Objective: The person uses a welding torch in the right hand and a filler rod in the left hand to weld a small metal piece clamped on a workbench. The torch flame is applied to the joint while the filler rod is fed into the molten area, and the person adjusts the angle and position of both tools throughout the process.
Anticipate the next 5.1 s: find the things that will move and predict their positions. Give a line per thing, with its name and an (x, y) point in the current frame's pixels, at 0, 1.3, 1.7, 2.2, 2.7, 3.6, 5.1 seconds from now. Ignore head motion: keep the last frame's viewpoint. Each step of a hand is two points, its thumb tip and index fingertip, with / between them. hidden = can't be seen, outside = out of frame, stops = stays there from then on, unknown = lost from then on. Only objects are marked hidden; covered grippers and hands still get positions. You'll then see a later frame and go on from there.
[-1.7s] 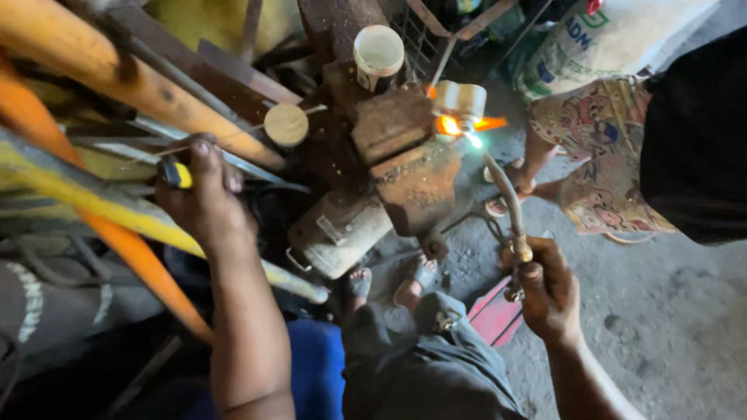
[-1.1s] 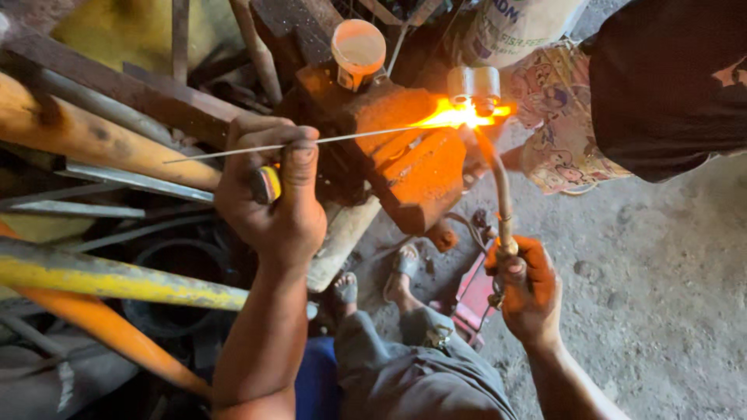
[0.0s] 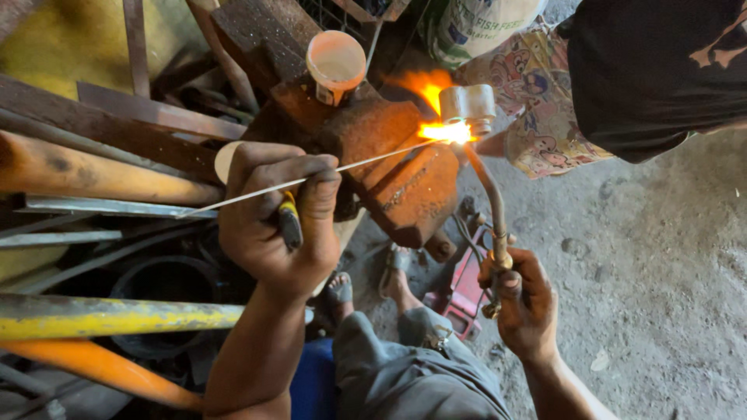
gas welding torch: (500, 231) (499, 232) (498, 231) (497, 232) (496, 234) (523, 240) (505, 244)
thin filler rod with bent end: (309, 178) (323, 205) (332, 204) (333, 202) (323, 207) (147, 215) (384, 265)
small yellow and black lighter: (288, 219) (324, 246) (331, 246) (335, 242) (321, 249) (141, 242) (375, 314)
left hand: (333, 167)/(323, 165) (366, 178)/(348, 169) (374, 179)/(358, 170) (377, 179)/(358, 168) (365, 182)/(345, 175) (157, 207)/(158, 210) (412, 245)/(394, 237)
right hand: (507, 273)/(495, 258) (506, 274)/(493, 264) (505, 272)/(492, 262) (504, 275)/(492, 262) (502, 277)/(490, 263) (524, 288)/(505, 267) (523, 282)/(496, 268)

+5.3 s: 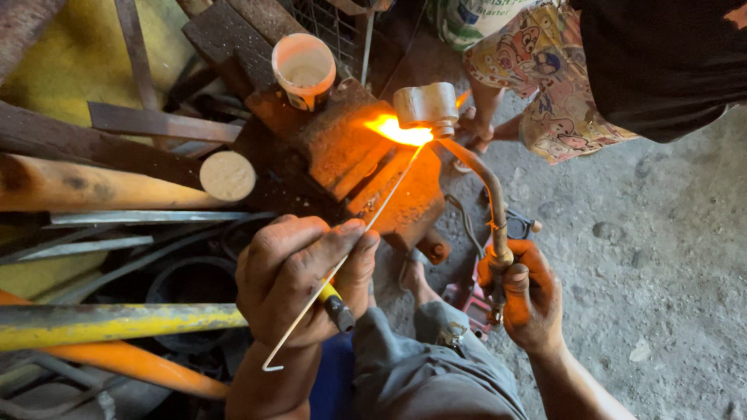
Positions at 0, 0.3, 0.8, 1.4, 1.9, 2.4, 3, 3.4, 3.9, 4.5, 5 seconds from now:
gas welding torch: (500, 231) (499, 233) (499, 232) (492, 234) (487, 240) (523, 211) (492, 188) (473, 170) (460, 137) (452, 143) (448, 142)
thin filler rod with bent end: (344, 259) (340, 260) (340, 263) (295, 262) (251, 266) (115, 265) (163, 277) (440, 286) (455, 252) (465, 266) (455, 250)
small yellow and black lighter: (335, 306) (330, 309) (330, 314) (281, 318) (237, 325) (112, 326) (153, 355) (492, 376) (503, 301) (521, 324) (501, 300)
left hand: (377, 231)/(352, 223) (374, 238)/(347, 228) (372, 236)/(345, 233) (322, 236)/(299, 233) (268, 242)/(247, 240) (132, 259)/(142, 262) (158, 296)/(169, 306) (458, 301)/(457, 326) (456, 227)/(453, 244) (466, 253)/(462, 269) (454, 230)/(453, 245)
right hand: (515, 271)/(492, 256) (516, 270)/(492, 259) (514, 272)/(490, 260) (506, 273)/(485, 258) (499, 282)/(481, 264) (535, 250)/(506, 239) (524, 208)/(491, 204) (516, 156)/(485, 162) (498, 135)/(459, 143) (495, 140)/(462, 152) (491, 140)/(457, 149)

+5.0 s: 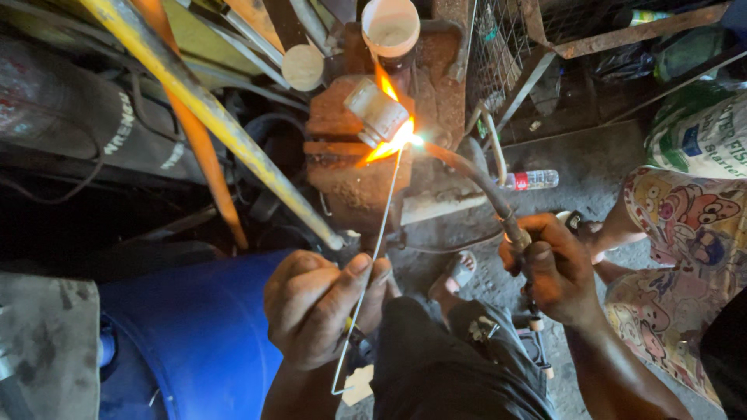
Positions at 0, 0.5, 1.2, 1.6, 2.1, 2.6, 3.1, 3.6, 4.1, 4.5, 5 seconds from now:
gas welding torch: (507, 218) (506, 215) (503, 215) (498, 222) (521, 213) (527, 226) (625, 197) (589, 263) (623, 310) (627, 299) (558, 292)
thin filler rod with bent end: (370, 268) (372, 269) (349, 286) (336, 288) (294, 286) (250, 268) (126, 136) outside outside (253, 22) (239, 43)
small yellow and black lighter: (355, 335) (357, 335) (338, 358) (329, 359) (289, 354) (242, 339) (114, 185) outside outside outside (213, 60)
left hand: (392, 258)/(367, 261) (391, 260)/(365, 260) (364, 276)/(341, 279) (350, 280)/(329, 282) (305, 273)/(284, 274) (250, 264)/(229, 263) (132, 122)/(142, 115) outside (455, 14)/outside outside (232, 21)/(237, 26)
right hand: (539, 251)/(511, 233) (541, 248)/(510, 232) (536, 248)/(507, 231) (534, 255)/(505, 240) (548, 242)/(520, 234) (554, 250)/(528, 235) (630, 237)/(596, 227) (557, 306)/(546, 284) (588, 350)/(568, 319) (599, 346)/(580, 314) (532, 338)/(521, 314)

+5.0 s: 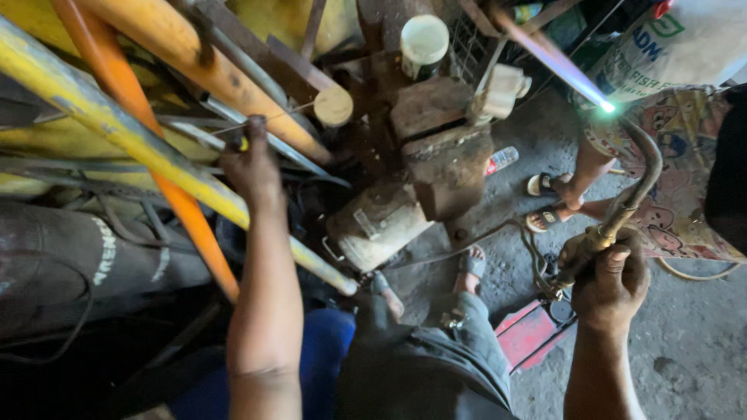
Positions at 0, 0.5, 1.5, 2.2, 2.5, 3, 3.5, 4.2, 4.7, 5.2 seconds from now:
gas welding torch: (621, 212) (607, 251) (547, 216) (543, 214) (550, 219) (552, 221) (552, 220) stops
thin filler rod with bent end: (259, 121) (269, 130) (360, 174) (408, 160) (422, 159) (419, 166) (410, 167) (428, 163) (441, 171) (441, 174)
small yellow and black lighter: (239, 144) (254, 149) (309, 213) (361, 199) (382, 196) (375, 211) (374, 205) (392, 205) (408, 221) (407, 224)
left hand: (252, 103)/(252, 107) (270, 114)/(273, 121) (360, 180)/(344, 168) (421, 161)/(404, 152) (438, 160)/(420, 148) (430, 171)/(411, 159) (431, 165)/(413, 154) (445, 161)/(430, 150) (454, 173)/(442, 163) (456, 173)/(444, 162)
right hand: (625, 255)/(596, 246) (612, 286)/(587, 266) (560, 248)/(537, 233) (556, 245)/(533, 232) (564, 249)/(538, 236) (567, 252)/(543, 235) (568, 249)/(544, 236) stops

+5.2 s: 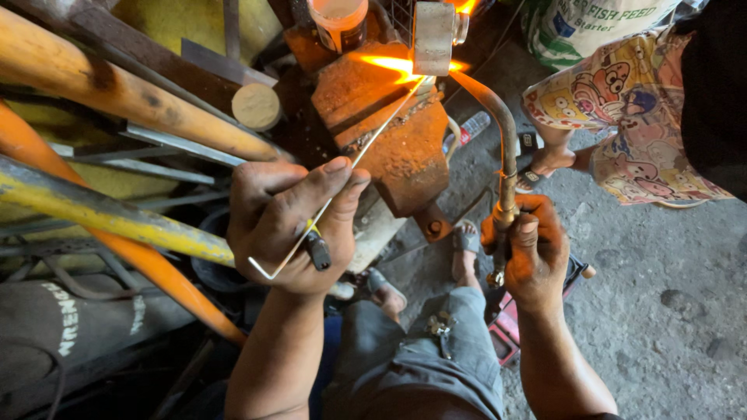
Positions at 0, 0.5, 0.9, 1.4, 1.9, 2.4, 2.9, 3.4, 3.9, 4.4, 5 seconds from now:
gas welding torch: (508, 187) (507, 185) (502, 194) (501, 229) (509, 216) (501, 218) (500, 218) (497, 218) (531, 220) (591, 188) (589, 169)
thin filler rod with bent end: (345, 175) (344, 177) (318, 167) (279, 116) (283, 115) (305, 119) (303, 131) (273, 126) (140, 108) (159, 140) (172, 154)
small yellow and black lighter: (315, 246) (326, 236) (281, 241) (214, 170) (238, 152) (266, 162) (271, 173) (223, 176) (100, 163) (126, 172) (153, 187)
left hand: (369, 169)/(340, 160) (373, 162)/(347, 154) (337, 167)/(305, 158) (294, 124)/(267, 114) (320, 118)/(289, 98) (334, 120)/(307, 99) (342, 128)/(310, 104) (302, 128)/(266, 108) (126, 118)/(145, 102) (152, 138)/(155, 143) (165, 146)/(170, 153)
right hand: (528, 220)/(503, 213) (527, 220)/(503, 209) (527, 228)/(505, 217) (515, 280)/(505, 258) (506, 266)/(497, 251) (496, 265)/(490, 252) (496, 266)/(489, 251) (493, 262)/(487, 248) (523, 266)/(512, 247) (597, 228)/(566, 221) (603, 208)/(574, 199)

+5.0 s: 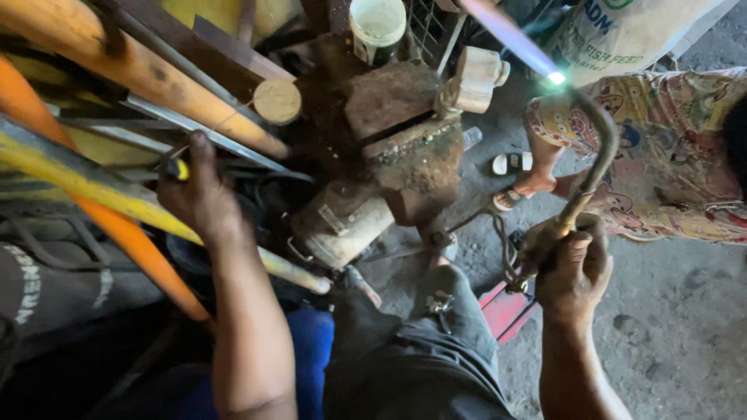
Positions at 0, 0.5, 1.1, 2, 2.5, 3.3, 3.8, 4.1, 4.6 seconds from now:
gas welding torch: (578, 204) (566, 183) (539, 178) (529, 174) (531, 171) (533, 171) (526, 186) (549, 179) (545, 178)
thin filler rod with bent end: (198, 140) (437, 231) (439, 229) (477, 221) (480, 213) (476, 227) (461, 233) (453, 236) (416, 238)
small yellow and black lighter: (176, 169) (419, 326) (450, 319) (494, 312) (497, 289) (497, 307) (482, 322) (474, 330) (444, 332)
left hand: (195, 131)/(196, 138) (434, 251)/(426, 253) (440, 239)/(436, 240) (477, 231)/(481, 235) (482, 212)/(486, 212) (478, 229)/(478, 231) (463, 239)/(463, 240) (458, 245)/(455, 250) (416, 249)/(411, 252)
right hand: (586, 240)/(560, 228) (592, 211)/(558, 205) (575, 200)/(537, 193) (571, 197)/(534, 187) (570, 191)/(533, 186) (575, 190)/(536, 186) (568, 211)/(532, 199) (579, 194)/(546, 191) (590, 200)/(552, 190)

